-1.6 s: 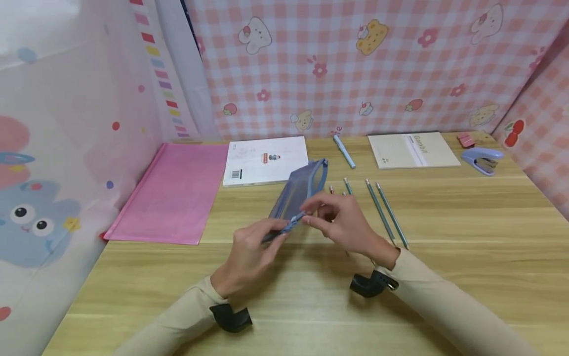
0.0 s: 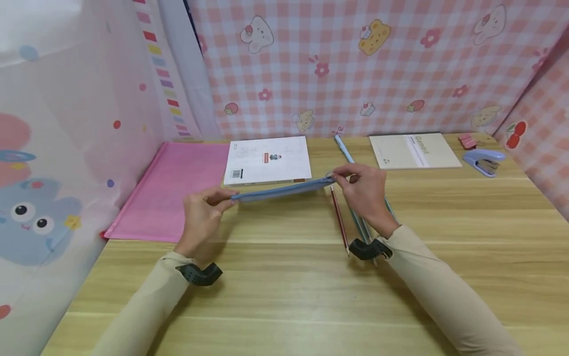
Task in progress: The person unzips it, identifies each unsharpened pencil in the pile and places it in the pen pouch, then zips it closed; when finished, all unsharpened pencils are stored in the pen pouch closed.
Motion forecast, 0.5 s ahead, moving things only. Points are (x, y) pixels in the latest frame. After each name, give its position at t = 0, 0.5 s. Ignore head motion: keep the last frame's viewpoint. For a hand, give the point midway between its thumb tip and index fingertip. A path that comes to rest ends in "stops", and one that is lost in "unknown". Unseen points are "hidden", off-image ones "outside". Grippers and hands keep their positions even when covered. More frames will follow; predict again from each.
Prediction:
right hand: (330, 172) (334, 197)

